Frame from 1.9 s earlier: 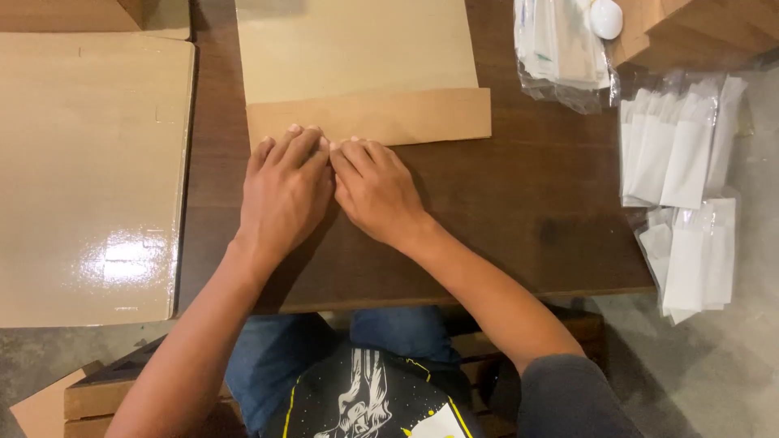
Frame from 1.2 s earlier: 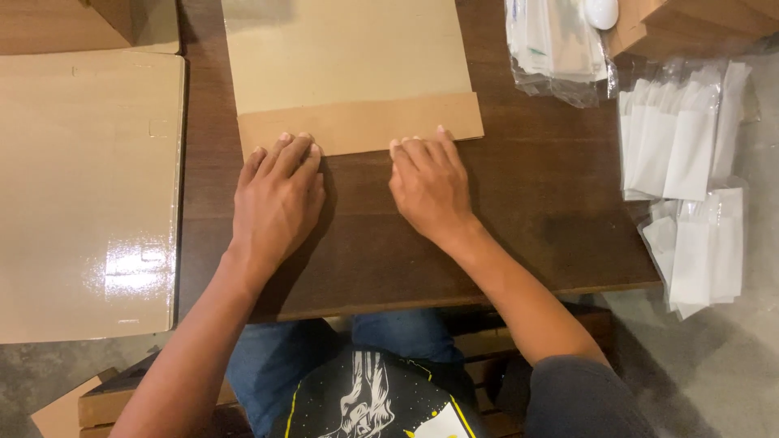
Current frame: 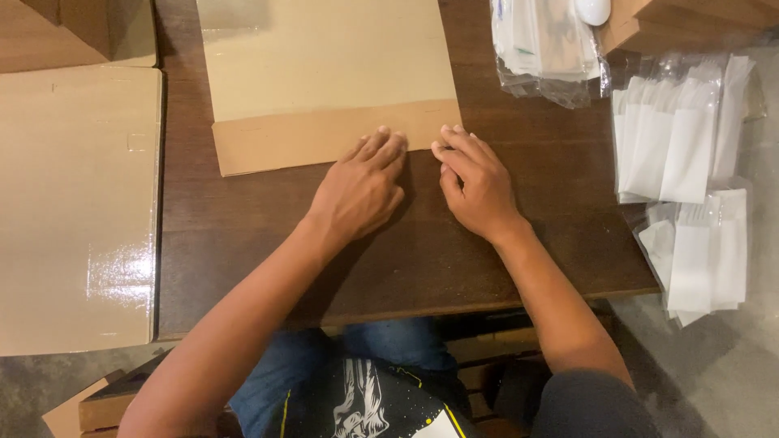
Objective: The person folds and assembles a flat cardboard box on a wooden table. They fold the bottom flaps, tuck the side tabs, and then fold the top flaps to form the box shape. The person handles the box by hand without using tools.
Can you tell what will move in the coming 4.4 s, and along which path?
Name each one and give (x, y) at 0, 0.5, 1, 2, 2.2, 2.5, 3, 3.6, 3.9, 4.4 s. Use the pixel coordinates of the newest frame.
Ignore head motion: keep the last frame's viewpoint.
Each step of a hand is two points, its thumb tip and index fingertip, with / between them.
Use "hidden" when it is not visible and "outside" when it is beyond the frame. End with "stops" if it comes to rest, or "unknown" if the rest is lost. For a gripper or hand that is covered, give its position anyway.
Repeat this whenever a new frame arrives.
flat brown cardboard box with window: (331, 68) (328, 57) (323, 53) (314, 49) (314, 51) (313, 55) (320, 57) (325, 60) (326, 62) (339, 77)
left hand: (396, 187)/(405, 149) (409, 184)/(421, 148) (326, 199)/(336, 161) (267, 199)/(274, 170) (264, 198)/(272, 170) (260, 199)/(268, 169) (267, 194)/(268, 171) (307, 172)/(283, 115) (311, 174)/(286, 123) (288, 166)/(306, 123)
right hand: (444, 164)/(433, 150) (440, 165)/(433, 147) (442, 167)/(435, 150) (330, 187)/(324, 172) (286, 193)/(286, 180) (304, 187)/(301, 174) (423, 162)/(417, 155) (431, 150)/(453, 101) (446, 138)/(449, 110) (471, 119)/(471, 102)

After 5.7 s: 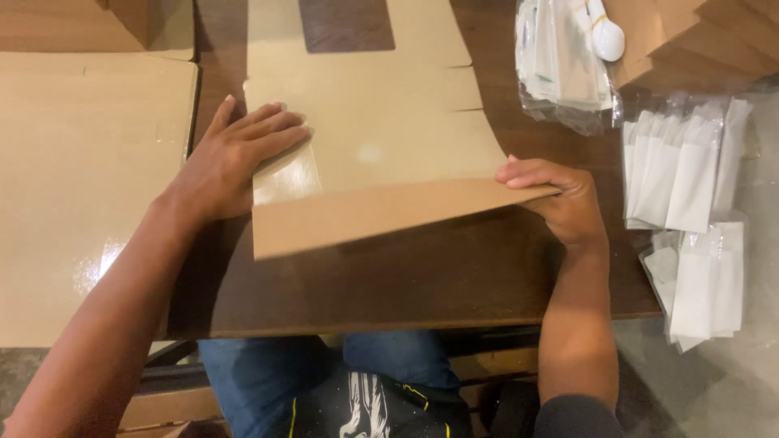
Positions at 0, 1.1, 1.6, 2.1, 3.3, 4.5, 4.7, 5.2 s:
flat brown cardboard box with window: (368, 112) (368, 111) (369, 101) (379, 70) (366, 80) stops
left hand: (290, 185)/(308, 134) (285, 181)/(301, 142) (297, 147)/(288, 137) (298, 127)/(292, 126) (276, 120)/(249, 61) (371, 127)/(353, 82) (373, 129)/(355, 83) (414, 140)/(403, 91)
right hand: (506, 196)/(508, 185) (469, 180)/(465, 145) (466, 153)/(469, 133) (462, 124)/(474, 98) (449, 110)/(499, 113) (450, 123)/(464, 102) (447, 123)/(458, 101) (445, 124)/(458, 104)

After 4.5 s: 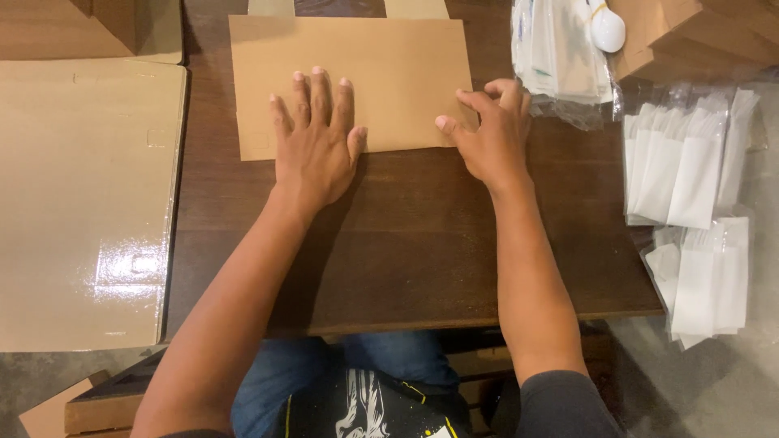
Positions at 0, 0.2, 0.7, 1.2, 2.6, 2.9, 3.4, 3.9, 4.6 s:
flat brown cardboard box with window: (353, 80) (353, 79) (351, 77) (350, 78) (330, 79) (328, 78) (329, 76) (328, 77) (348, 73)
left hand: (362, 126)/(343, 81) (364, 129)/(345, 82) (407, 139)/(394, 89) (440, 140)/(433, 93) (350, 145)/(356, 111) (350, 147)/(355, 109) (346, 144)/(355, 111) (350, 146)/(355, 109) (419, 141)/(422, 111)
right hand: (443, 120)/(457, 99) (440, 120)/(451, 98) (438, 121)/(452, 101) (439, 123)/(452, 101) (411, 145)/(429, 88) (357, 149)/(372, 88) (380, 149)/(384, 88) (418, 146)/(412, 107) (431, 140)/(416, 123)

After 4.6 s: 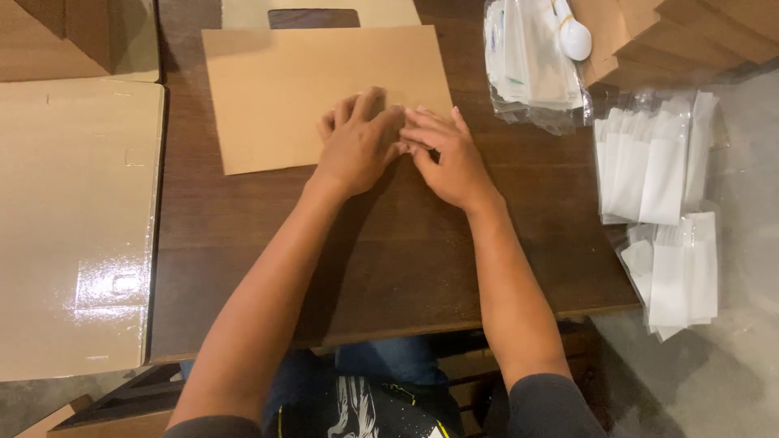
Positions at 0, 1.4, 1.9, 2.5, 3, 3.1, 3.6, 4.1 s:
flat brown cardboard box with window: (327, 88) (344, 89) stops
left hand: (400, 152)/(401, 122) (308, 159)/(314, 117) (269, 161)/(276, 122) (267, 154)/(277, 127) (266, 154)/(279, 127) (268, 153)/(278, 123) stops
right hand: (412, 150)/(396, 134) (424, 146)/(403, 127) (399, 157)/(384, 137) (300, 188)/(289, 172) (364, 172)/(354, 160) (385, 169)/(374, 155) (435, 165)/(435, 152) (307, 189)/(303, 173)

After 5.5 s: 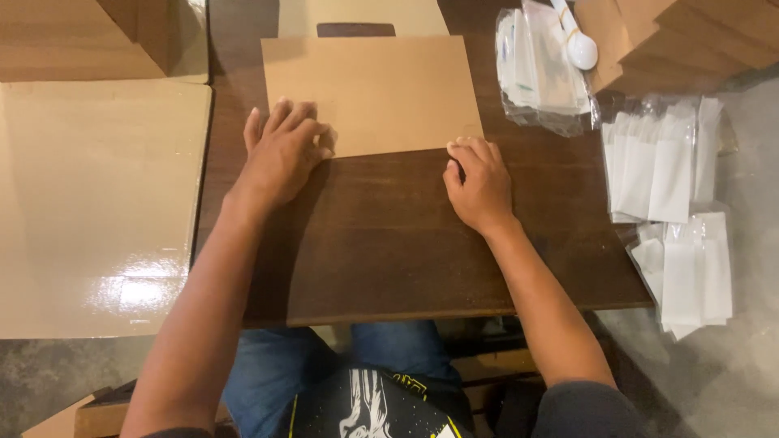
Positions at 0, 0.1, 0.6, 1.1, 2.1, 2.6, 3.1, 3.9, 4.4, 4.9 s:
flat brown cardboard box with window: (370, 85) (372, 83) (373, 82) (373, 82) (370, 118) (365, 111) (354, 100) (363, 98) (363, 98) (362, 87)
left hand: (329, 156)/(328, 133) (345, 157)/(345, 129) (423, 149)/(421, 95) (440, 128)/(429, 82) (385, 229)/(355, 166) (437, 223)/(434, 174) (444, 193)/(437, 140) (355, 195)/(342, 143) (271, 128)/(263, 109) (275, 148)/(292, 129)
right hand: (453, 163)/(449, 153) (453, 161)/(449, 152) (453, 162)/(449, 152) (458, 160)/(456, 131) (409, 60)/(427, 40) (276, 63)/(279, 28) (306, 96)/(292, 82) (458, 147)/(467, 116) (508, 122)/(488, 112) (435, 195)/(431, 150)

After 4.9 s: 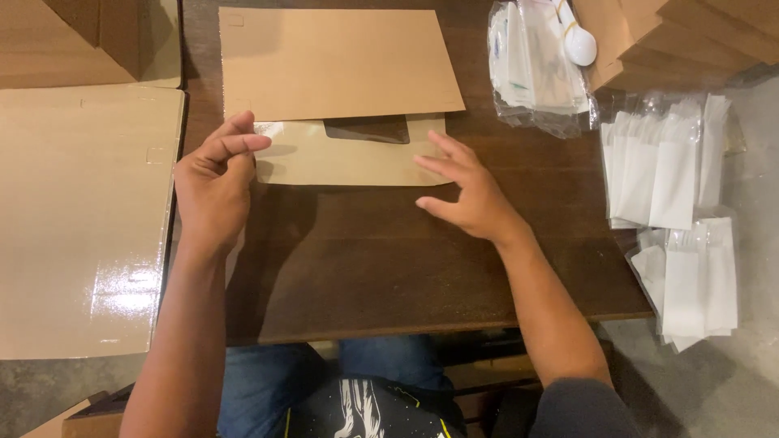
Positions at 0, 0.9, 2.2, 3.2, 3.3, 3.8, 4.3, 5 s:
flat brown cardboard box with window: (341, 92) (344, 69) (344, 58) (344, 67) stops
left hand: (249, 160)/(266, 139) (344, 163)/(339, 156) (348, 131)/(339, 134) (318, 160)/(323, 150) (318, 164)/(322, 154) (290, 171)/(274, 128) (315, 168)/(307, 140) (335, 156)/(334, 144)
right hand: (422, 205)/(417, 158) (399, 153)/(391, 143) (378, 130)/(375, 136) (412, 149)/(406, 138) (420, 149)/(418, 140) (424, 152)/(424, 135) (414, 147)/(417, 130) (406, 137)/(409, 136)

